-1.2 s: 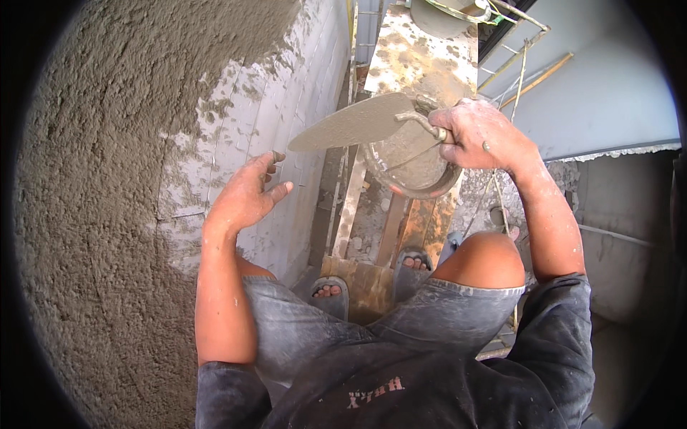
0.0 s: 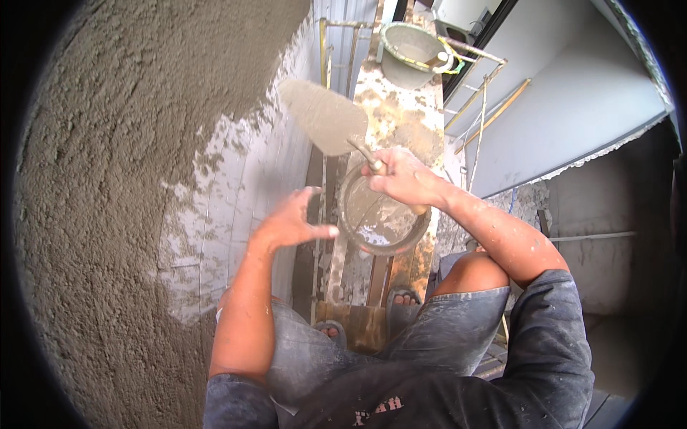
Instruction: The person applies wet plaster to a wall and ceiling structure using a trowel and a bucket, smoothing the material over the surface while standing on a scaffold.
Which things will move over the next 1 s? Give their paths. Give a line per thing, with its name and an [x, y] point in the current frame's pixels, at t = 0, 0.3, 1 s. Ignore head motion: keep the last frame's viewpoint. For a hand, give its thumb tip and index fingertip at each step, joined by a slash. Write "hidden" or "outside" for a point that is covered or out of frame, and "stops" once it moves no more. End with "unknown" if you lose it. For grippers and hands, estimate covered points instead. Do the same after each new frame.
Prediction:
pointed trowel with wooden handle: [338, 131] [352, 38] [377, 108]
left hand: [335, 230]/[318, 187] [349, 211]/[322, 162] [323, 198]/[302, 176]
right hand: [375, 184]/[372, 173] [372, 127]/[376, 118] [394, 155]/[389, 147]

